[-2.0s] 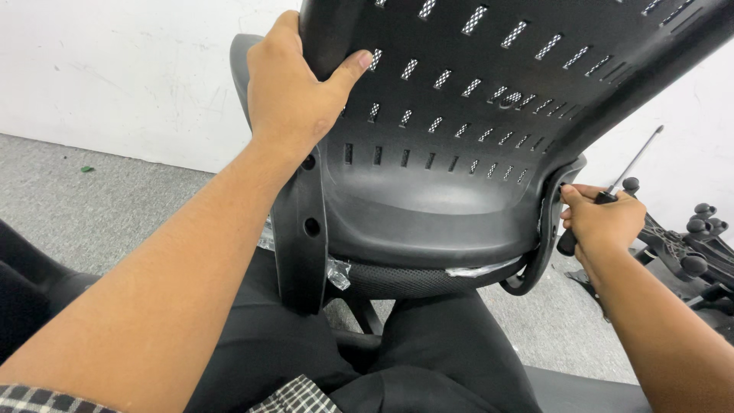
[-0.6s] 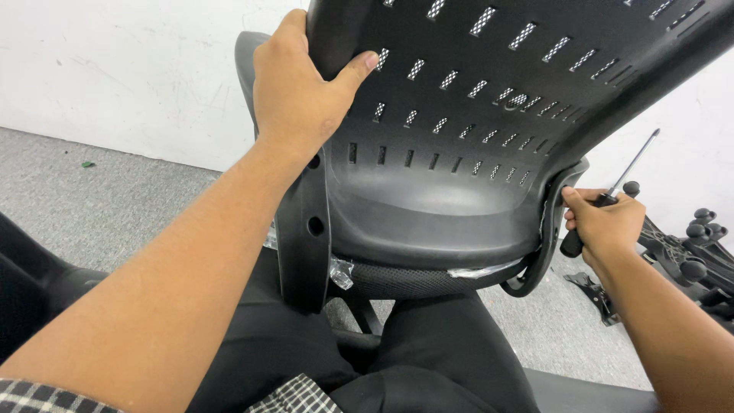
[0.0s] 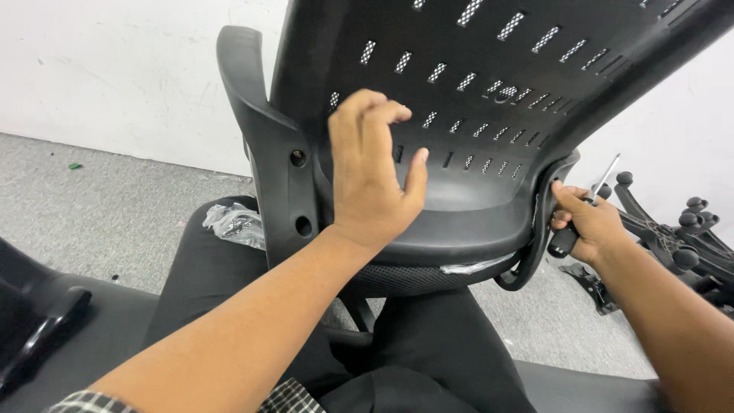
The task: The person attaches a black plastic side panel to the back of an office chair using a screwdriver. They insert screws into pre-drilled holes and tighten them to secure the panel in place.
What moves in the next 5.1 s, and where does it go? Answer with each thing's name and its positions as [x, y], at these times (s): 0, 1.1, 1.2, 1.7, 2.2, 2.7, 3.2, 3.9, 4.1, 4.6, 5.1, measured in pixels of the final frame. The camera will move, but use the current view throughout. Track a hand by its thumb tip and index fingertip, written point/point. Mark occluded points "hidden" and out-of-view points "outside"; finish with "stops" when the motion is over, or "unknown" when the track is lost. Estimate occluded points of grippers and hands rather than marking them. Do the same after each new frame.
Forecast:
black-handled screwdriver: [588, 200] [565, 205] [564, 204] [571, 210] [582, 220] [582, 224] [564, 207] [553, 202] [560, 199] stops
small metal screw: hidden hidden hidden [552, 191] [564, 195] [578, 200] [578, 200] [540, 177] [538, 171] [532, 166] [522, 171]
black office chair with slotted backrest: [461, 128] [422, 127] [421, 128] [412, 120] [409, 117] [419, 112] [411, 111] [393, 119] [400, 116] [398, 114] [405, 109]
black plastic side panel: [541, 220] [527, 221] [527, 222] [533, 230] [541, 239] [542, 240] [534, 227] [516, 213] [517, 204] [517, 192] [517, 183]
left hand: [419, 152]/[401, 110] [539, 214]/[542, 206] [539, 213]/[539, 207] [543, 218]/[541, 204] [549, 232]/[549, 213] [542, 237]/[536, 228] [536, 229]/[528, 220] [528, 206]/[516, 186] [528, 202]/[524, 188] [516, 194]/[509, 186] [511, 199]/[504, 192]
right hand: [561, 186]/[567, 195] [550, 183]/[542, 199] [549, 183]/[542, 200] [552, 189]/[549, 207] [559, 194]/[556, 215] [532, 217]/[543, 214] [522, 208]/[529, 197] [519, 186]/[525, 182] [526, 182]/[537, 178] [523, 176]/[534, 173] [525, 184]/[532, 179]

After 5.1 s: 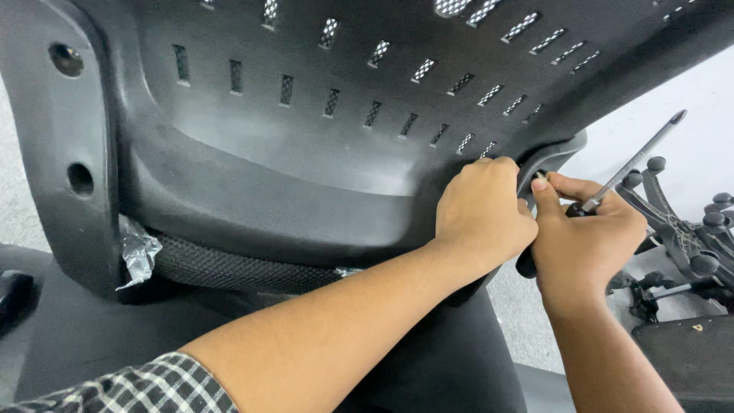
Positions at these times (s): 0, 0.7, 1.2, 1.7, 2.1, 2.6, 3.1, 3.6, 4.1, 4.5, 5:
black-handled screwdriver: [585, 208] [591, 212] [594, 206] [585, 203] [585, 202] [585, 204] [578, 201] [586, 203] [581, 214] [578, 210] [572, 215]
small metal screw: [540, 176] [530, 178] hidden hidden hidden hidden [523, 187] [525, 184] [524, 185] [530, 184] [531, 185]
left hand: [515, 206]/[507, 194] [520, 219]/[508, 200] [521, 218]/[507, 201] [523, 208]/[509, 201] [534, 232]/[506, 217] [533, 233]/[507, 220] [529, 227]/[508, 177] [532, 232]/[526, 180] [528, 227]/[519, 160] [528, 211]/[514, 162] [525, 214]/[506, 208]
right hand: [539, 187]/[550, 181] [539, 180]/[547, 184] [543, 181]/[550, 185] [528, 183]/[539, 185] [529, 190]/[553, 154] [531, 188]/[560, 150] [526, 193]/[551, 152] [543, 177]/[566, 166] [528, 189]/[540, 187] [541, 185]/[555, 183] [546, 185]/[556, 186]

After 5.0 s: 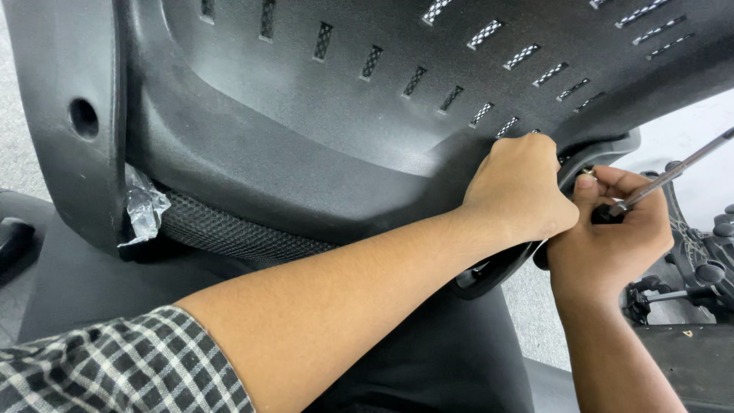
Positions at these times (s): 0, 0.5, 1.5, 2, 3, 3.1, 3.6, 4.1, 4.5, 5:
black-handled screwdriver: [614, 211] [613, 207] [637, 200] [628, 194] [622, 200] [617, 201] [618, 197] [621, 194] [618, 198] [612, 200]
small metal screw: [588, 172] [582, 167] [591, 161] [590, 155] [595, 161] [591, 165] [588, 162] [585, 158] [584, 161] hidden
black office chair with slotted backrest: [435, 15] [430, 8] [435, 3] [420, 3] [419, 5] [415, 4] outside outside outside outside
black plastic side panel: [568, 178] [570, 169] [577, 162] [576, 153] [535, 230] [533, 231] [534, 229] [532, 230] [527, 235] [531, 238]
left hand: [562, 205]/[542, 196] [565, 205]/[543, 192] [572, 190]/[549, 184] [572, 177]/[547, 171] [581, 177]/[563, 166] [582, 177]/[565, 155] [584, 172]/[568, 169] [574, 184]/[571, 156] [569, 190]/[565, 155] [565, 198]/[562, 161]
right hand: [588, 175]/[600, 177] [580, 180]/[590, 184] [585, 175]/[601, 162] [586, 160]/[601, 161] [592, 174]/[607, 178] [584, 159]/[600, 167] [578, 166]/[591, 167] [579, 164]/[586, 162] stops

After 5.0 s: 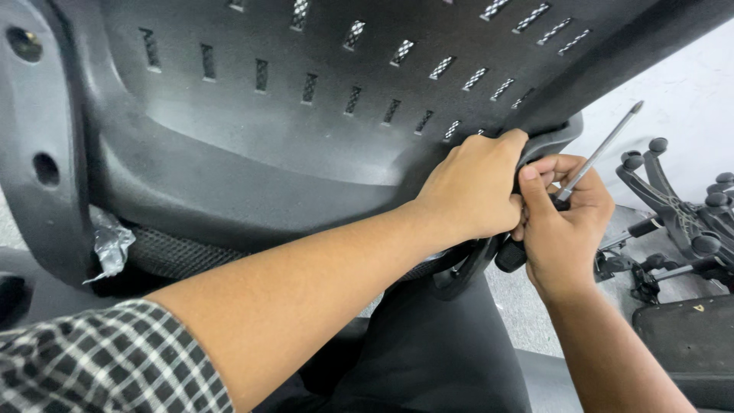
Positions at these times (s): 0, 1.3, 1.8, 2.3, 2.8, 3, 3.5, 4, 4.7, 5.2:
black-handled screwdriver: [561, 198] [579, 184] [577, 185] [579, 195] [571, 195] [571, 193] [568, 197] [571, 215] [584, 188] [608, 223]
small metal screw: hidden hidden hidden hidden [532, 174] [532, 174] [532, 174] [535, 165] [554, 170] [571, 201]
black office chair with slotted backrest: [354, 34] [361, 27] [364, 29] [365, 37] [370, 34] [369, 33] [372, 33] [344, 27] [343, 11] [338, 6]
black plastic side panel: [492, 241] [517, 177] [514, 180] [517, 184] [519, 185] [519, 188] [523, 190] [522, 212] [535, 239] [537, 245]
left hand: [518, 201]/[510, 167] [506, 199]/[497, 181] [502, 210]/[488, 202] [518, 211]/[495, 198] [505, 208]/[493, 206] [512, 209]/[498, 207] [531, 204]/[505, 193] [523, 179]/[504, 176] [532, 186]/[517, 166] [527, 188]/[514, 171]
right hand: [527, 168]/[531, 170] [528, 168]/[534, 177] [533, 165]/[539, 165] [542, 170]/[557, 164] [570, 137]/[546, 156] [565, 141]/[555, 160] [566, 147]/[552, 161] [531, 174]/[537, 177] [547, 173]/[557, 183] [577, 213]/[571, 187]

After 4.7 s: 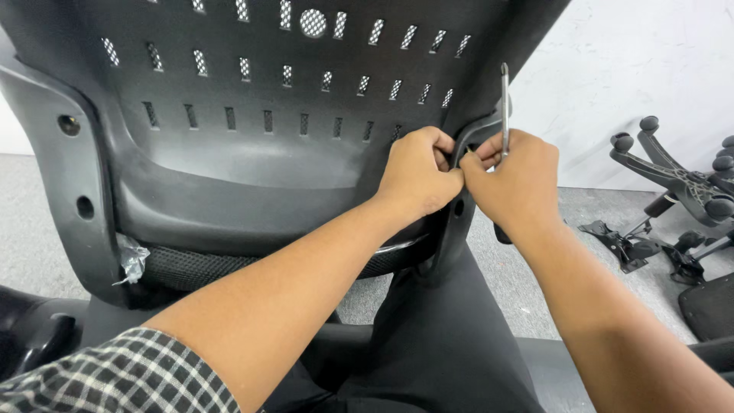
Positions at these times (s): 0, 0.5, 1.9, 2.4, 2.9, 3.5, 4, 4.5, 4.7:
black-handled screwdriver: [505, 161] [534, 184] [502, 223] [501, 223] [503, 222] [528, 153] stops
small metal screw: [469, 151] [491, 172] hidden hidden hidden [478, 138] stops
left hand: [464, 168]/[452, 156] [461, 171]/[451, 160] [427, 214]/[428, 234] [398, 207]/[426, 231] [388, 204]/[435, 221] [383, 201]/[435, 215] [378, 204]/[434, 213] stops
right hand: [472, 155]/[484, 162] [505, 181]/[498, 162] [481, 215]/[467, 212] [479, 214]/[473, 218] [476, 217]/[471, 221] [479, 141]/[486, 143] stops

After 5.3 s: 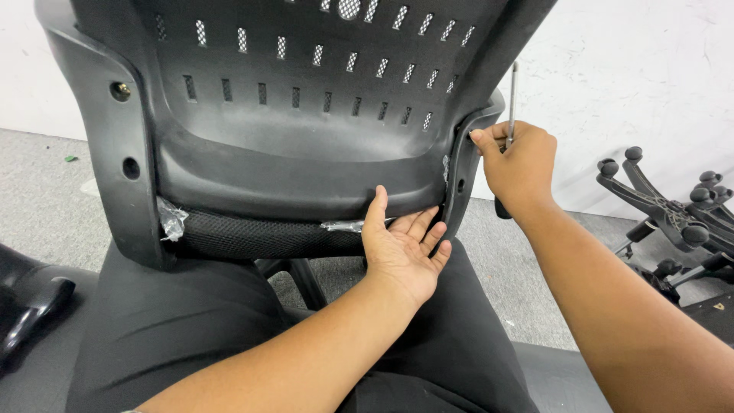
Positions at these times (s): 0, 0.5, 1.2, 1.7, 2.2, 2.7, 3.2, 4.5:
black-handled screwdriver: [508, 145] [513, 147] [514, 149] [499, 161] [503, 150] [502, 151] [502, 152] [496, 153]
black office chair with slotted backrest: [318, 55] [318, 54] [319, 56] [317, 53] [323, 61] [322, 71] [324, 75] [326, 82]
black plastic side panel: [461, 184] [461, 184] [461, 184] [461, 182] [458, 175] [454, 175] [453, 174] [449, 169]
right hand: [475, 134]/[485, 145] [480, 135]/[485, 147] [476, 129]/[490, 140] [478, 126]/[471, 145] [474, 126]/[478, 134] [477, 132]/[484, 123] [503, 111]/[487, 129] [481, 129]/[485, 132]

